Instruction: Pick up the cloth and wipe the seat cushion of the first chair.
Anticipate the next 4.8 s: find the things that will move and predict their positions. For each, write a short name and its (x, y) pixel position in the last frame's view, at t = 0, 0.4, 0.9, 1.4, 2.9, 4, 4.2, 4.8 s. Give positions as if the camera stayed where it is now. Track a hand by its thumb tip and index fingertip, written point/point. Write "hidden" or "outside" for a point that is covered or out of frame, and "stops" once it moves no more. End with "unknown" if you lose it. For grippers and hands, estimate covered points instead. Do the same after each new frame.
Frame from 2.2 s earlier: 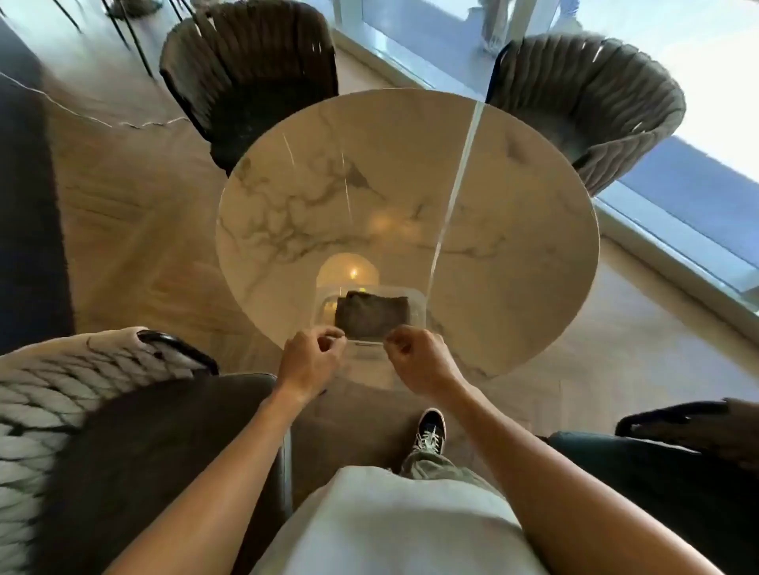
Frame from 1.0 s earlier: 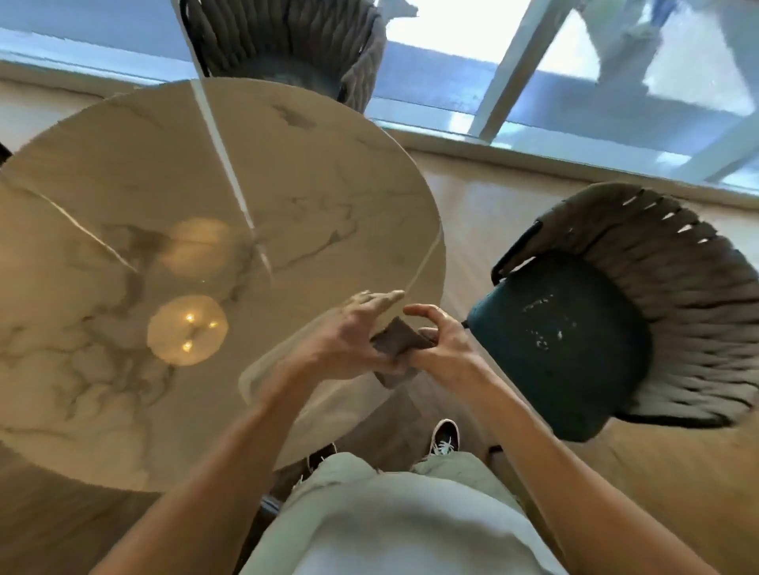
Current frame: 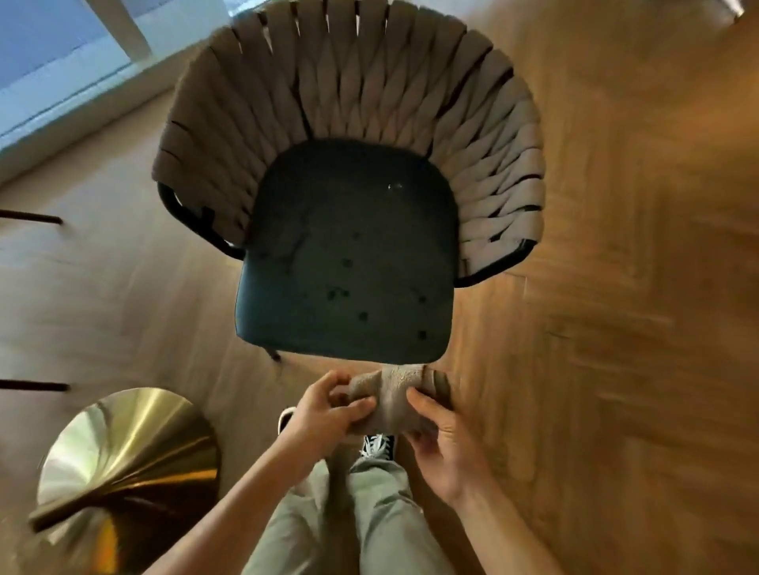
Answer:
gray-brown cloth: (397, 397) (431, 369) (406, 354) (255, 325) (254, 314) (402, 338) (317, 326) (329, 322)
left hand: (374, 402)/(367, 389) (400, 379)/(388, 379) (260, 315)/(234, 304) (220, 301)/(241, 314) (227, 284)/(244, 303) (249, 308)/(243, 296) (244, 304)/(243, 296) (240, 294)/(243, 292)
right hand: (402, 400)/(395, 381) (426, 363)/(436, 353) (399, 355)/(407, 346) (239, 328)/(238, 314) (226, 319)/(225, 311) (388, 351)/(398, 330) (306, 340)/(309, 319) (323, 334)/(326, 316)

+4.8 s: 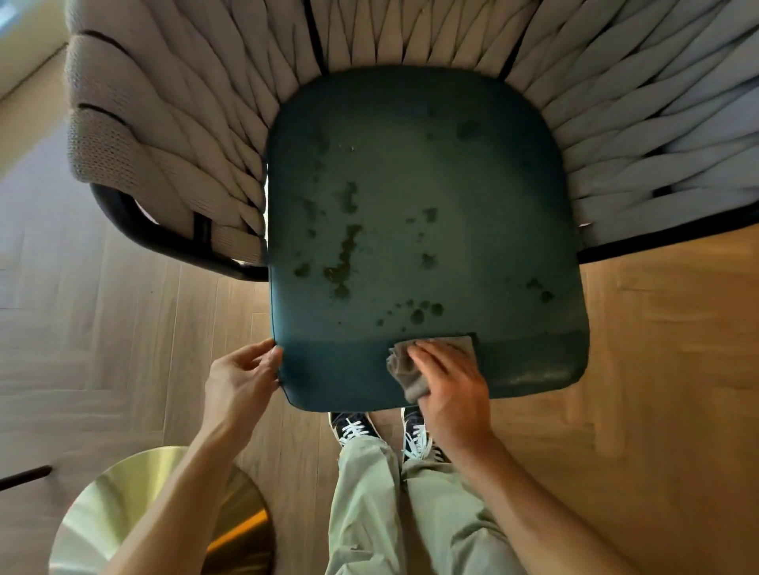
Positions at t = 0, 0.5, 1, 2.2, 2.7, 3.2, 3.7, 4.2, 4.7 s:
gray-brown cloth: (427, 364) (580, 345) (337, 358) (539, 325) (296, 335) (502, 327) (541, 313) (275, 322) (483, 311)
left hand: (279, 348)/(276, 337) (290, 346)/(270, 323) (262, 323)/(280, 333) (289, 332)/(274, 316) (236, 304)/(273, 320) (282, 313)/(265, 306) (280, 314)/(267, 301) (230, 305)/(255, 313) (278, 299)/(272, 292)
right hand: (417, 380)/(414, 352) (582, 353)/(580, 330) (327, 379)/(318, 340) (530, 340)/(537, 308) (271, 352)/(267, 319) (504, 350)/(499, 310) (531, 324)/(537, 296) (251, 325)/(248, 304) (485, 333)/(483, 293)

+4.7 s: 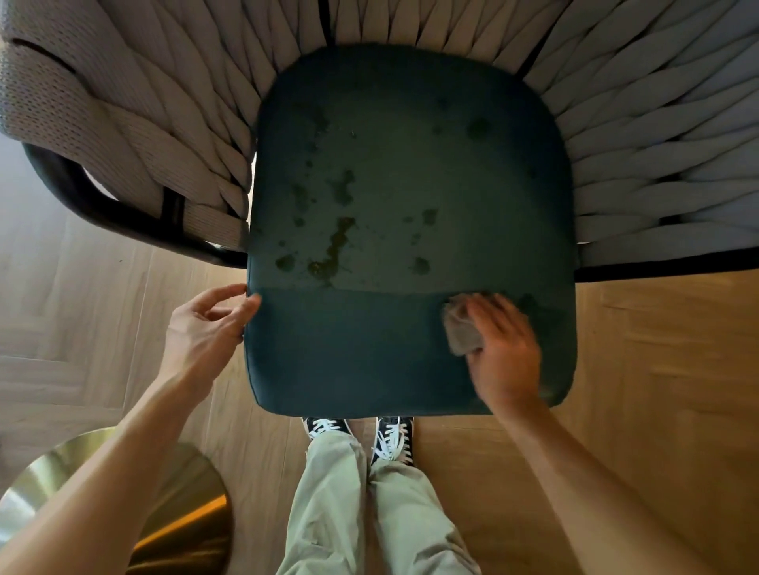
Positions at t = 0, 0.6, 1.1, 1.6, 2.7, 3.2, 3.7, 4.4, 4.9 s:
gray-brown cloth: (472, 322) (498, 314) (266, 300) (498, 308) (288, 284) (542, 297) (461, 287) (378, 275) (563, 278)
left hand: (255, 291)/(249, 281) (258, 298)/(251, 288) (199, 265)/(246, 284) (269, 289)/(253, 268) (206, 243)/(255, 276) (263, 266)/(247, 257) (267, 263)/(251, 251) (269, 255)/(260, 257) (276, 259)/(250, 239)
right hand: (472, 345)/(474, 304) (491, 321)/(494, 296) (234, 312)/(236, 284) (496, 337)/(493, 292) (278, 297)/(272, 267) (540, 299)/(540, 281) (445, 304)/(446, 265) (378, 293)/(367, 255) (559, 282)/(564, 261)

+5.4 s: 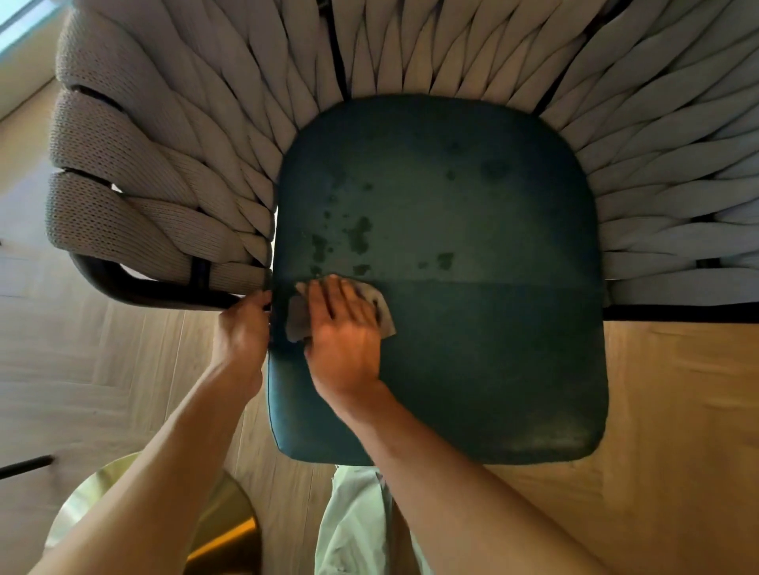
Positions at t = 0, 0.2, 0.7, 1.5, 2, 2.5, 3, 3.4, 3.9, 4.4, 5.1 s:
gray-brown cloth: (338, 308) (305, 302) (516, 304) (362, 295) (378, 291) (573, 289) (483, 283) (316, 267) (511, 270) (545, 262) (334, 252)
left hand: (268, 293)/(284, 298) (247, 287)/(267, 292) (304, 295)/(276, 279) (252, 249)/(270, 280) (266, 254)/(275, 271) (290, 268)/(278, 270) (288, 268)/(275, 264) (246, 233)/(279, 254) (294, 263)/(279, 247) (291, 261)/(279, 242) (278, 214)/(283, 235)
right hand: (313, 339)/(316, 295) (261, 319)/(266, 293) (508, 319)/(506, 280) (352, 322)/(343, 270) (382, 304)/(370, 276) (588, 304)/(581, 265) (465, 304)/(465, 265) (260, 283)/(269, 257) (505, 282)/(502, 247) (544, 261)/(546, 236) (312, 246)/(313, 238)

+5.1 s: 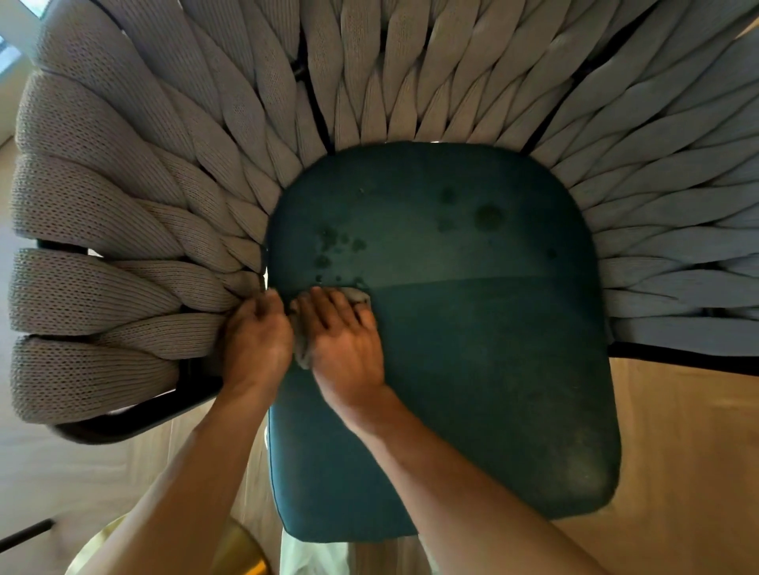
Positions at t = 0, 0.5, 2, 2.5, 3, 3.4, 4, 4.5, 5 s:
gray-brown cloth: (328, 318) (534, 295) (491, 280) (542, 266) (319, 272) (385, 273) (560, 250) (364, 258) (358, 261)
left hand: (267, 287)/(274, 302) (291, 323)/(273, 301) (304, 299)/(272, 270) (309, 299)/(280, 255) (262, 233)/(264, 250) (307, 261)/(271, 239) (305, 266)/(267, 242) (260, 213)/(264, 237) (287, 220)/(271, 233)
right hand: (306, 317)/(306, 303) (539, 301)/(532, 273) (494, 285)/(487, 258) (553, 268)/(549, 242) (267, 288)/(272, 265) (385, 274)/(384, 250) (565, 257)/(569, 229) (356, 272)/(357, 241) (355, 259)/(358, 238)

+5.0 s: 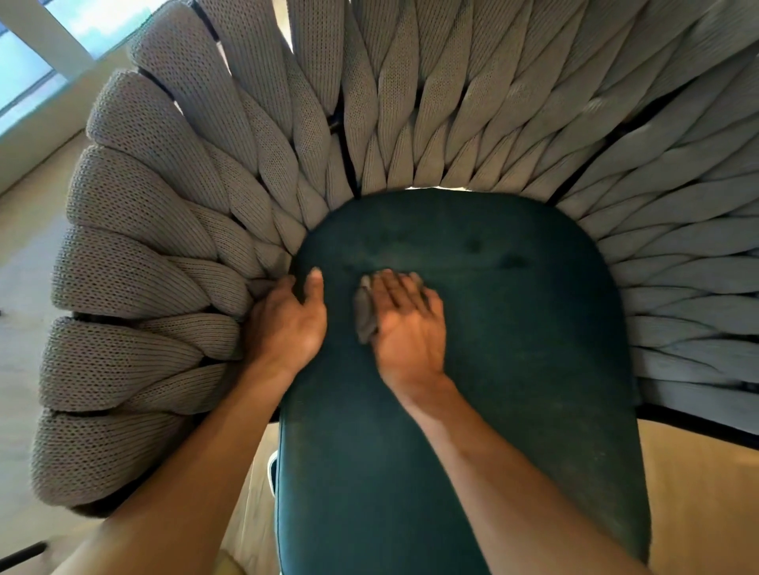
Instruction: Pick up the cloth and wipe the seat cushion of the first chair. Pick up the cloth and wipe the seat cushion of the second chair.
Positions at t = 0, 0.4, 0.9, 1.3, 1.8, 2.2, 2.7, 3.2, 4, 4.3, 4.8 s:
gray-brown cloth: (379, 307) (560, 294) (514, 276) (350, 274) (436, 259) (566, 255) (431, 224) (406, 264) outside hidden hidden
left hand: (313, 267)/(294, 275) (321, 284)/(292, 265) (322, 284)/(295, 267) (281, 242)/(281, 263) (351, 279)/(311, 258) (366, 308)/(313, 260) (365, 308)/(314, 260) (371, 319)/(329, 279) outside unknown
right hand: (377, 306)/(380, 283) (566, 298)/(569, 274) (520, 279)/(520, 260) (299, 295)/(306, 270) (442, 276)/(438, 239) (572, 289)/(579, 238) (397, 248)/(407, 197) (405, 254)/(387, 234) unknown

